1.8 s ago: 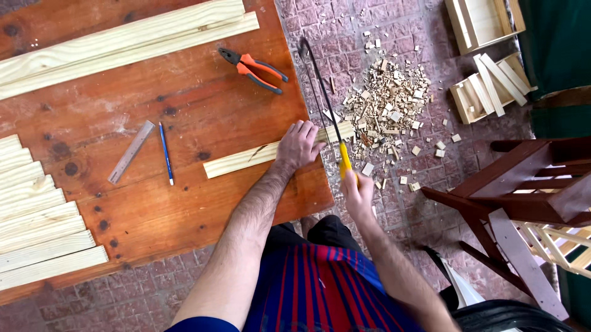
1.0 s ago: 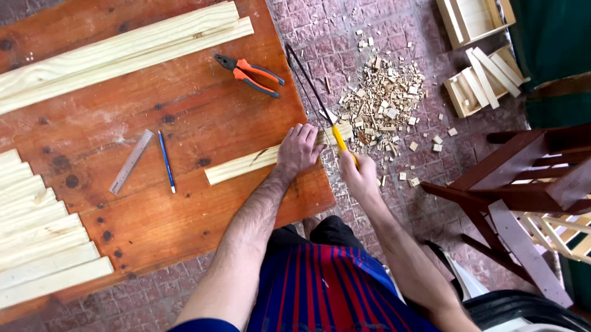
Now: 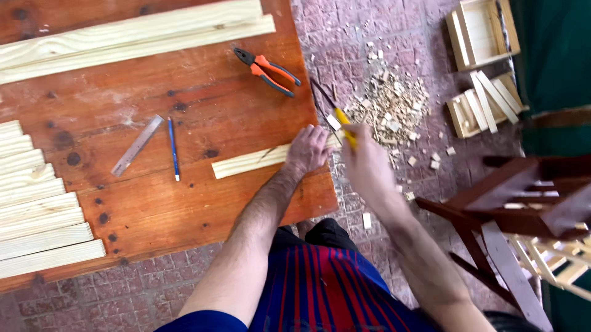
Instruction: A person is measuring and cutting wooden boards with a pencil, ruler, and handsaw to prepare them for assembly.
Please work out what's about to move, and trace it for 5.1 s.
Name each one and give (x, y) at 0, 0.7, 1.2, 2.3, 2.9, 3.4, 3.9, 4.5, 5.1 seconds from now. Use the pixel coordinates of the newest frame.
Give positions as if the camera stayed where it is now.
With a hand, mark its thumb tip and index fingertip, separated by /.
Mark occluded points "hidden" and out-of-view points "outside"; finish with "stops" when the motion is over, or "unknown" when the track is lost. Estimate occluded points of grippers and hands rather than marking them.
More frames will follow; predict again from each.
hacksaw with yellow handle: (337, 113) (334, 105) (336, 109) (333, 96) (339, 99) (343, 105) (365, 146) (366, 175) (352, 158)
right hand: (339, 143)/(341, 130) (335, 132)/(339, 121) (339, 134)/(343, 123) (327, 106)/(334, 97) (335, 109)/(341, 99) (338, 124)/(343, 112) (371, 188)/(385, 168) (393, 225)/(392, 249) (374, 209)/(360, 224)

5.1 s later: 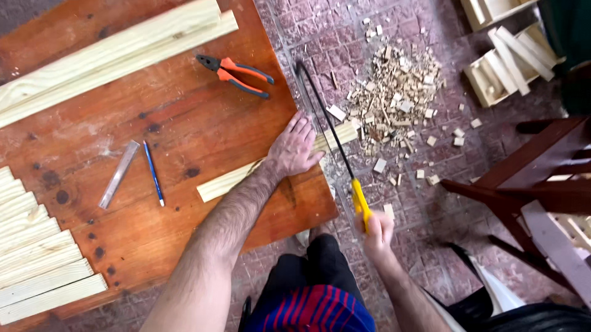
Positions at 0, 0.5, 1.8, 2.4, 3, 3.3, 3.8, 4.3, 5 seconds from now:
hacksaw with yellow handle: (344, 159) (351, 172) (348, 169) (332, 120) (347, 174) (348, 155) (346, 162) (339, 135) (348, 167)
right hand: (375, 216)/(362, 234) (379, 234)/(366, 252) (375, 235)/(365, 253) (358, 170)/(351, 197) (369, 237)/(364, 258) (375, 224)/(365, 228) (374, 225)/(363, 240) (366, 194)/(354, 210) (373, 232)/(361, 250)

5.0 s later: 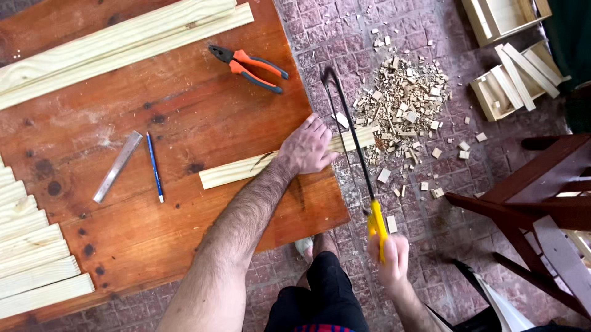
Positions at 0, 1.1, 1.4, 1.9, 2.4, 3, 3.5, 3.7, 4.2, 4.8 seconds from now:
hacksaw with yellow handle: (364, 170) (355, 135) (351, 117) (367, 159) (353, 126) (361, 153) (361, 151) (351, 135) (362, 169) (368, 143)
right hand: (390, 241)/(374, 261) (382, 206)/(371, 217) (373, 180)/(358, 203) (381, 233)/(371, 244) (373, 199)/(363, 212) (380, 225)/(367, 227) (389, 222)/(384, 226) (374, 203)/(361, 227) (382, 235)/(372, 258) (389, 210)/(387, 205)

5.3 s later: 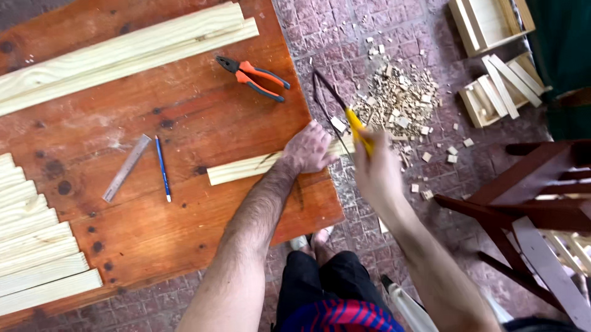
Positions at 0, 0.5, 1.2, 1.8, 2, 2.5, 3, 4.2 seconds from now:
hacksaw with yellow handle: (348, 114) (339, 109) (344, 118) (341, 120) (353, 121) (335, 106) (342, 114) (361, 150)
right hand: (351, 146)/(356, 137) (339, 125)/(341, 113) (357, 142)/(358, 131) (351, 156)/(352, 141) (375, 156)/(376, 143) (345, 138)/(346, 125) (353, 148)/(355, 134) (389, 197)/(388, 177)

